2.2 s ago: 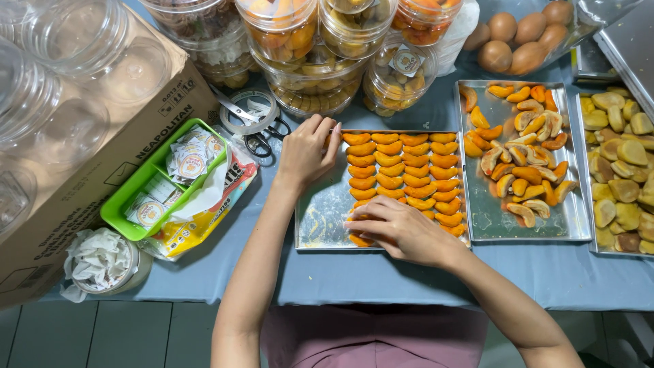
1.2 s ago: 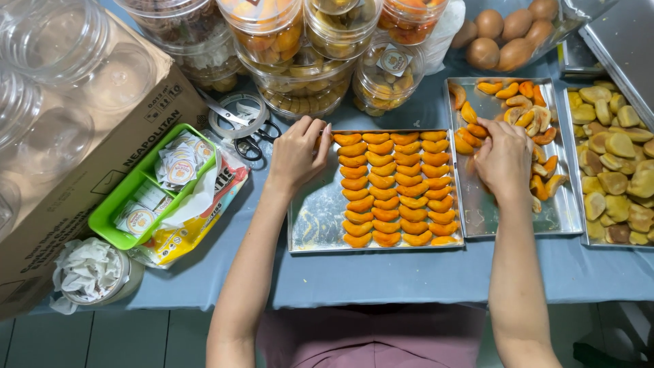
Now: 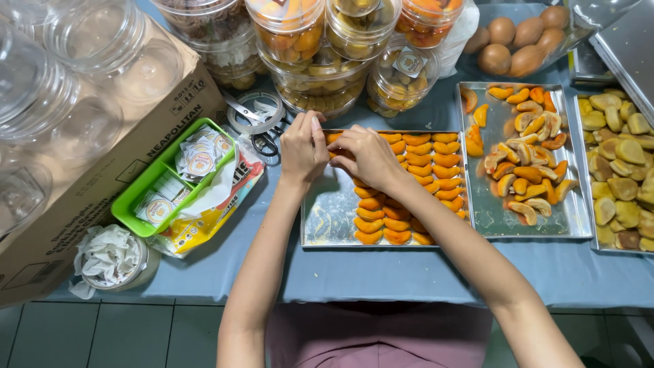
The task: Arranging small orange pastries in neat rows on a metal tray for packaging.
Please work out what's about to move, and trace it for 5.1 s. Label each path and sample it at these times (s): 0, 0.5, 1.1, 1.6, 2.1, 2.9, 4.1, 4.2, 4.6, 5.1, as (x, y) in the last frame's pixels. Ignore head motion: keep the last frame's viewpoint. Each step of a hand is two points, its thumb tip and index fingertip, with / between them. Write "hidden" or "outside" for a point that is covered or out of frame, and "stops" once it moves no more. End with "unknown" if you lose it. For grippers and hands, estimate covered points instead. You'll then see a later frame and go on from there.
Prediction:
orange crescent pastry: (480, 116) (480, 116) (498, 110) (489, 117) (337, 167) (343, 158) stops
orange crescent pastry: (476, 134) (476, 134) (476, 134) (476, 134) (476, 134) (476, 134) (347, 180) (340, 178) (335, 173) (335, 170)
left hand: (315, 123)/(323, 124) (320, 124)/(326, 126) (323, 123)/(327, 128) (324, 124)/(327, 128) (327, 124)/(327, 124) (328, 125)/(327, 127) (331, 126)/(327, 128) stops
right hand: (332, 160)/(332, 151) (351, 150)/(354, 146) (482, 111)/(500, 98) (482, 120)/(497, 107) (339, 178)/(338, 168) (393, 135)/(391, 132) (350, 182)/(350, 176) (344, 180)/(339, 173) (342, 179)/(344, 181) (344, 173)/(339, 177)

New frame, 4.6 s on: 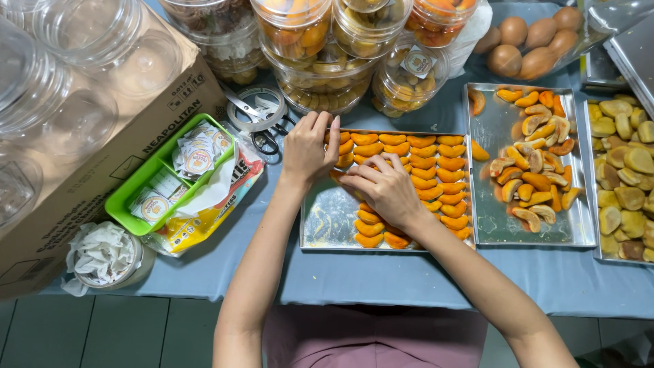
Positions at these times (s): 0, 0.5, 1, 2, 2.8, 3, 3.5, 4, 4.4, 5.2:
orange crescent pastry: (477, 100) (477, 100) (477, 100) (477, 100) (477, 100) (477, 100) (479, 102) (477, 121) (490, 117) (337, 199)
right hand: (345, 180)/(346, 183) (347, 174)/(342, 178) (359, 181)/(361, 179) (352, 191)/(354, 180) (341, 213)/(346, 188) (342, 213)/(347, 187) (487, 111)/(481, 95) (479, 119)/(492, 131) (488, 121)/(502, 103) (343, 208)/(343, 208)

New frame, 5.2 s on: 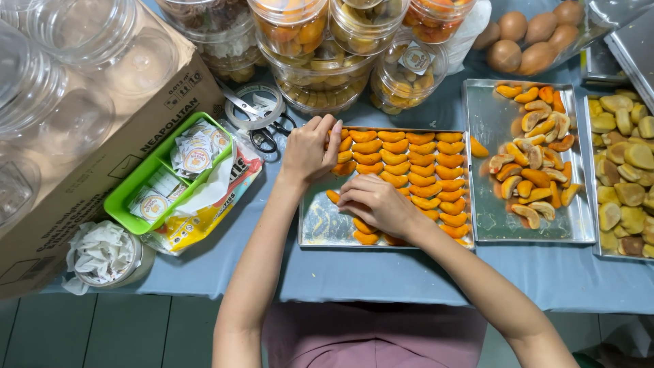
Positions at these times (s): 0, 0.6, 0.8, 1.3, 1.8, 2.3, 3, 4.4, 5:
orange crescent pastry: (335, 197) (335, 181) (336, 183) (340, 183) stops
orange crescent pastry: (478, 148) (478, 148) (478, 148) (478, 148) (478, 148) (478, 148) (477, 144) (336, 194) (338, 191)
right hand: (341, 206)/(341, 206) (343, 187)/(343, 172) (346, 188)/(344, 174) (357, 192)/(354, 176) (345, 197)/(344, 193) (371, 170)/(370, 169) (473, 153)/(482, 146) (340, 198)/(341, 190) (360, 172)/(364, 163)

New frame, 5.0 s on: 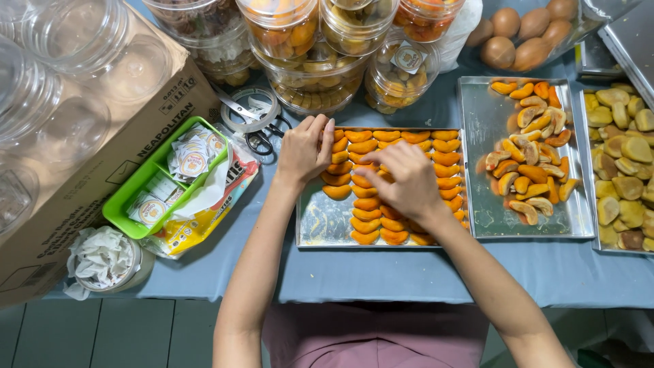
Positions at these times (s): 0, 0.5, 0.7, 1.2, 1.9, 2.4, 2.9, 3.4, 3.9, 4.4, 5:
orange crescent pastry: hidden hidden (509, 122) (477, 118) (332, 212) (333, 205) stops
orange crescent pastry: hidden hidden hidden hidden (515, 117) (515, 117) (515, 117) (520, 114) (487, 120) (486, 119) (357, 208)
orange crescent pastry: hidden hidden hidden hidden (520, 130) (520, 130) (520, 130) (525, 127) (482, 133) stops
right hand: (357, 170)/(360, 162) (506, 119)/(526, 105) (498, 121)/(509, 107) (486, 116)/(485, 90) (333, 221)/(331, 207) (334, 212)/(340, 200) (340, 210)/(347, 200) (516, 117)/(529, 105) (489, 121)/(494, 116) (486, 122)/(497, 124) (360, 214)/(363, 205)

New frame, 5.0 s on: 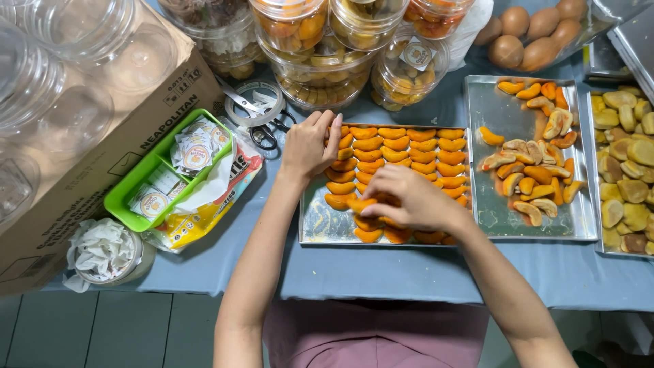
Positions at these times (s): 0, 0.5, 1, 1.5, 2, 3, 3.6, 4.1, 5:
orange crescent pastry: (361, 205) (338, 217) stops
orange crescent pastry: (492, 137) (492, 137) (492, 137) (492, 137) (436, 169) (336, 227) stops
right hand: (363, 212)/(366, 202) (338, 224)/(345, 211) (335, 219)/(337, 206) (341, 219)/(348, 210) (468, 135)/(466, 132) (340, 235)/(340, 224) (339, 231)/(338, 225) (488, 134)/(485, 120) (503, 137)/(507, 133)

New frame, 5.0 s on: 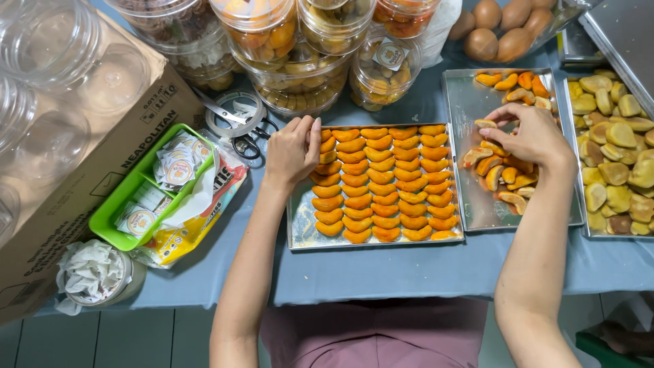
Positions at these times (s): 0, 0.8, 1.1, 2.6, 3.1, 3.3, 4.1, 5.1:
orange crescent pastry: (486, 125) (462, 124) (412, 158) (321, 241) (322, 240) (323, 240) (329, 239) (329, 239)
orange crescent pastry: hidden hidden hidden hidden hidden hidden (489, 142) (418, 158)
left hand: (317, 124)/(311, 139) (318, 124)/(313, 137) (318, 124)/(312, 138) (321, 127)/(316, 134) (321, 127)/(316, 133) (322, 127)/(316, 134) (299, 120)/(302, 133) (262, 117)/(299, 123)
right hand: (483, 130)/(487, 125) (461, 131)/(465, 125) (418, 169)/(408, 153) (331, 242)/(328, 239) (331, 245)/(331, 241) (331, 244)/(332, 240) (481, 149)/(484, 138) (421, 166)/(412, 154)

